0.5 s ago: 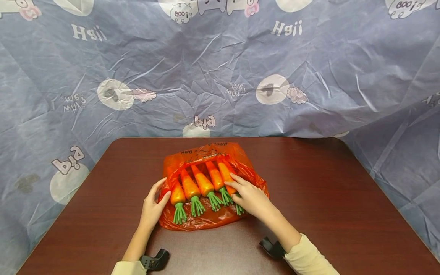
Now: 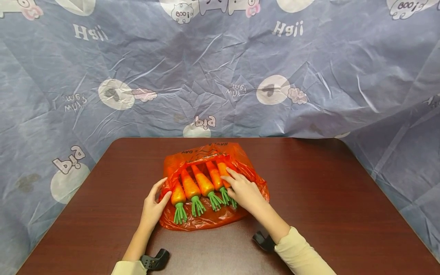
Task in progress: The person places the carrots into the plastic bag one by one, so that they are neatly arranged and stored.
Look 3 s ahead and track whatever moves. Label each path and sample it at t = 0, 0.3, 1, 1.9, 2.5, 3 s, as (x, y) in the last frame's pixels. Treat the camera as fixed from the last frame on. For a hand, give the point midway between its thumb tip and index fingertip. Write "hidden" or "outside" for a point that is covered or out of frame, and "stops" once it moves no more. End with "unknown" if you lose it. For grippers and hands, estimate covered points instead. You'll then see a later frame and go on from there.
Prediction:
right hand: (229, 183) (228, 179) (232, 182) (232, 185) (228, 186) (242, 182)

